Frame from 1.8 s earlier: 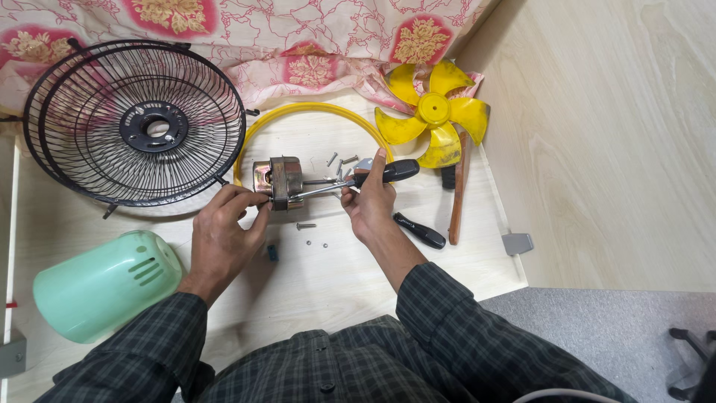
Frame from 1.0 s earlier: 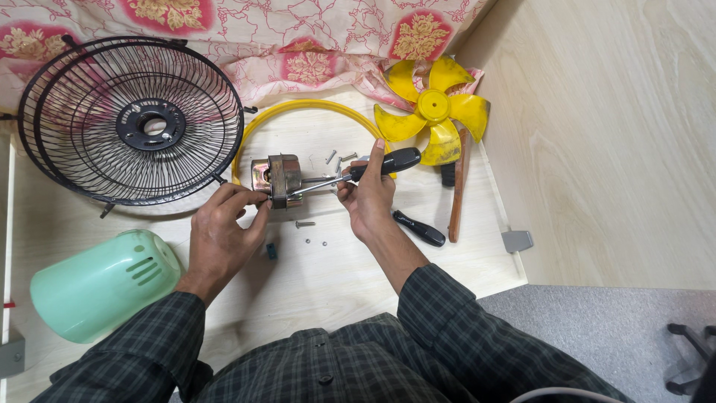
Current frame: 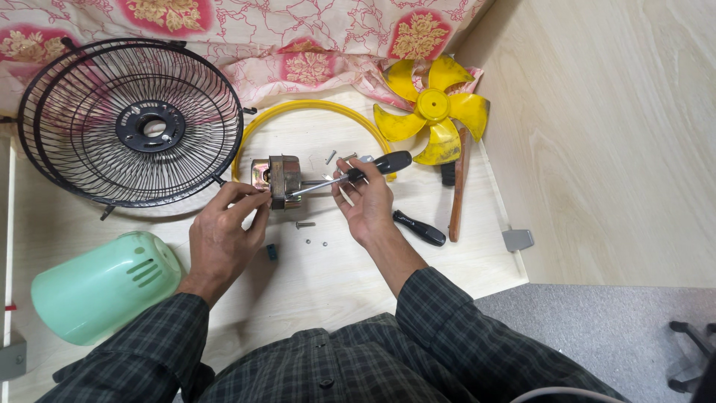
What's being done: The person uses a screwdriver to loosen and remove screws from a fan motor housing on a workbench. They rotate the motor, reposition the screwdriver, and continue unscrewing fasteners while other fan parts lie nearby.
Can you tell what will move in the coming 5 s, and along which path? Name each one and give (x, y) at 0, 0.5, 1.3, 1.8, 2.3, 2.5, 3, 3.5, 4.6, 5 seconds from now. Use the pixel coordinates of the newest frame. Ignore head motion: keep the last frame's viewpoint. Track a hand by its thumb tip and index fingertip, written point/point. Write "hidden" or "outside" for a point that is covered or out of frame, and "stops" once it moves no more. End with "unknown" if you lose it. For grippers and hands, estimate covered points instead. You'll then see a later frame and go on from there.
black-handled Phillips screwdriver: (352, 175) (349, 173) (354, 179) (353, 177) (364, 173) (340, 182) (316, 185) stops
right hand: (357, 162)/(352, 162) (353, 157)/(356, 167) (358, 161)/(356, 164) (356, 163)/(354, 166) (358, 152)/(361, 159) (302, 185)/(329, 194) (287, 197)/(301, 199) (285, 196)/(306, 201) (285, 196)/(300, 201) (286, 194)/(300, 201)

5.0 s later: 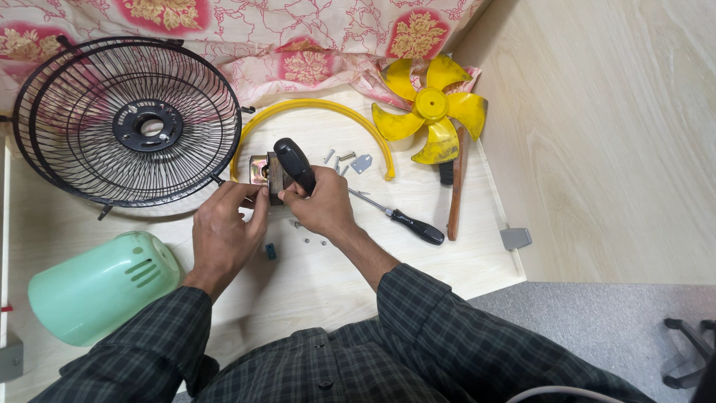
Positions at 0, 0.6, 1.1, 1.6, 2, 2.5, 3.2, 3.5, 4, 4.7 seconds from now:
left hand: (263, 197)/(259, 195) (264, 197)/(259, 194) (262, 198)/(257, 196) (264, 199)/(258, 196) (263, 197)/(257, 195) (263, 194)/(261, 199) (260, 207)/(259, 202) (262, 200)/(267, 211) (264, 196)/(265, 201) (266, 193)/(267, 199)

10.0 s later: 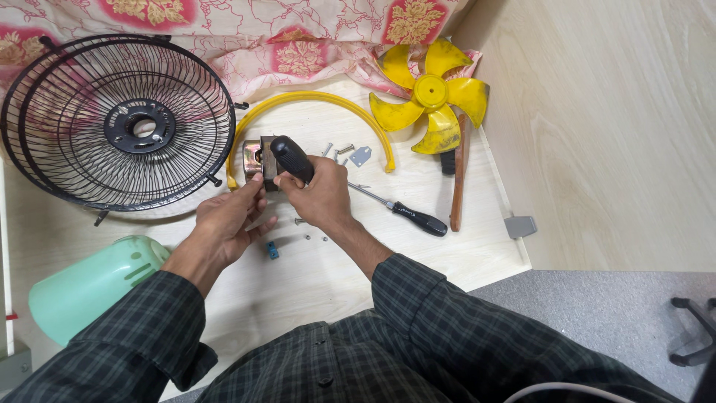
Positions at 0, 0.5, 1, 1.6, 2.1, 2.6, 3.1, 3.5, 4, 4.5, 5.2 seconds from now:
black-handled Phillips screwdriver: (307, 177) (306, 177) (305, 177) (306, 181) (308, 177) (322, 174) (324, 181) (322, 189) (320, 180) (332, 181) (373, 176)
metal fan motor: (268, 161) (268, 161) (268, 160) (271, 159) (270, 163) (261, 163) (246, 163) (248, 167) (269, 183) (266, 189) (259, 185)
left hand: (261, 180)/(261, 194) (260, 180)/(261, 191) (259, 178)/(259, 190) (264, 178)/(262, 194) (264, 178)/(262, 190) (271, 167)/(231, 158) (278, 167)/(222, 166) (259, 161)/(229, 162) (250, 177)/(259, 196) (242, 184)/(243, 198) (236, 182)/(236, 199)
right hand: (279, 178)/(291, 187) (278, 178)/(292, 188) (278, 178)/(290, 185) (281, 180)/(292, 184) (285, 180)/(294, 183) (293, 178)/(301, 181) (292, 173)/(307, 184) (294, 179)/(295, 183) (287, 180)/(307, 176) (301, 180)/(315, 174) (344, 182)/(360, 177)

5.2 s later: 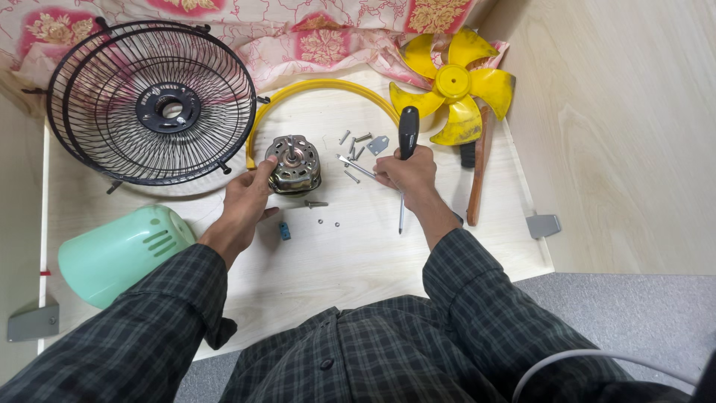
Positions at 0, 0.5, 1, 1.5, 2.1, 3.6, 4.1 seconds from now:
black-handled Phillips screwdriver: (405, 160) (378, 166) (360, 156) (360, 158) (355, 164) (359, 163) (366, 174)
metal fan motor: (292, 165) (293, 165) (292, 165) (292, 164) (291, 165) (297, 146) (293, 146)
left hand: (272, 159)/(268, 178) (272, 159)/(269, 178) (271, 160)/(269, 179) (271, 160)/(269, 179) (271, 156)/(264, 181) (292, 142)/(278, 150) (315, 225)/(316, 216)
right hand: (375, 165)/(392, 160) (355, 179)/(367, 177) (322, 172)/(348, 153) (323, 167)/(347, 153) (318, 181)/(341, 164) (317, 147)/(346, 162) (337, 179)/(353, 179)

